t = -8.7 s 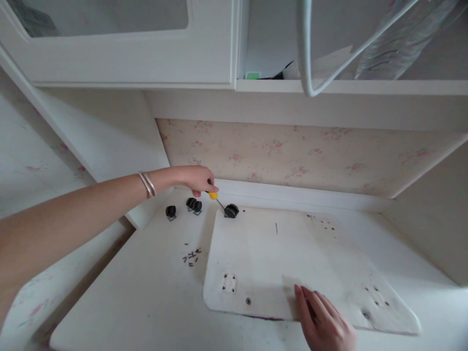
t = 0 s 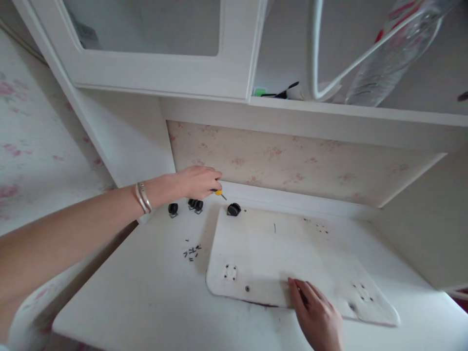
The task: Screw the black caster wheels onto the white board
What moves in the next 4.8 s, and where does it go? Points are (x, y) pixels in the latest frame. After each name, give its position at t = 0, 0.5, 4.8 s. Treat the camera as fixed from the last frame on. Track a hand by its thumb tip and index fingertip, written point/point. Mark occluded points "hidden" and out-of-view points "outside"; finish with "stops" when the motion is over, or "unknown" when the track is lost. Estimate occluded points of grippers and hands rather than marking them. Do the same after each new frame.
yellow and black screwdriver: (218, 192) (231, 219) hidden
left hand: (212, 190)/(216, 194) (223, 222)/(227, 223) (224, 240)/(225, 236)
right hand: (292, 286)/(291, 286) (296, 291)/(293, 298) unknown

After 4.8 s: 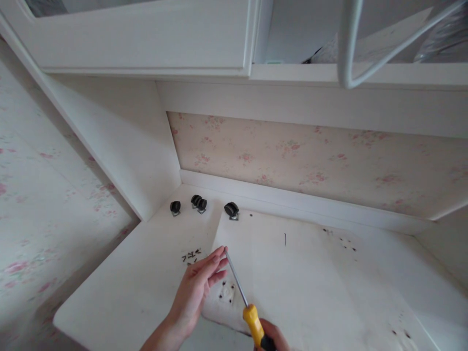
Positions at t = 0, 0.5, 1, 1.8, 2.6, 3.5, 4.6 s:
yellow and black screwdriver: hidden hidden hidden (274, 223) (274, 221) (269, 210) (254, 197)
small dark screw: (226, 251) (224, 253) (232, 234) (242, 211) (245, 212) (241, 213) (235, 215)
left hand: (218, 257)/(222, 249) (220, 262)/(224, 251) (237, 257)/(244, 259) (238, 229)/(239, 232) (230, 221)/(231, 218) (219, 233)/(221, 231) (168, 301)/(172, 302)

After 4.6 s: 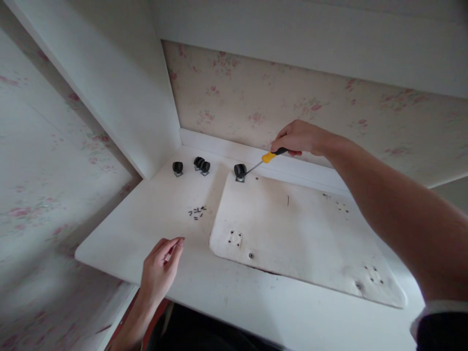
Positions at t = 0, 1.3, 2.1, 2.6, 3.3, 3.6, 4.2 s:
yellow and black screwdriver: (268, 157) (256, 150) (257, 152) (260, 150) (259, 154) stops
left hand: (183, 243)/(185, 244) (187, 249)/(187, 251) (194, 248)/(193, 254) (202, 244)/(203, 249) (211, 243)/(209, 257) (211, 243)/(209, 257) (212, 242)/(213, 252)
right hand: (273, 149)/(278, 152) (254, 134)/(258, 129) (257, 142)/(258, 131) (259, 143)/(265, 133) (264, 149)/(265, 139) (259, 148)/(259, 133) (270, 152)/(264, 138)

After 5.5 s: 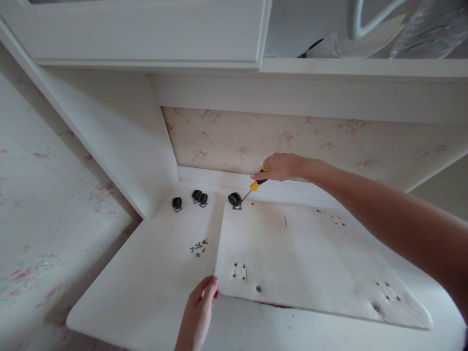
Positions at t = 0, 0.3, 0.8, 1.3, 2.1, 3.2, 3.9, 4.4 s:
right hand: (253, 180)/(266, 176) (263, 187)/(267, 178) stops

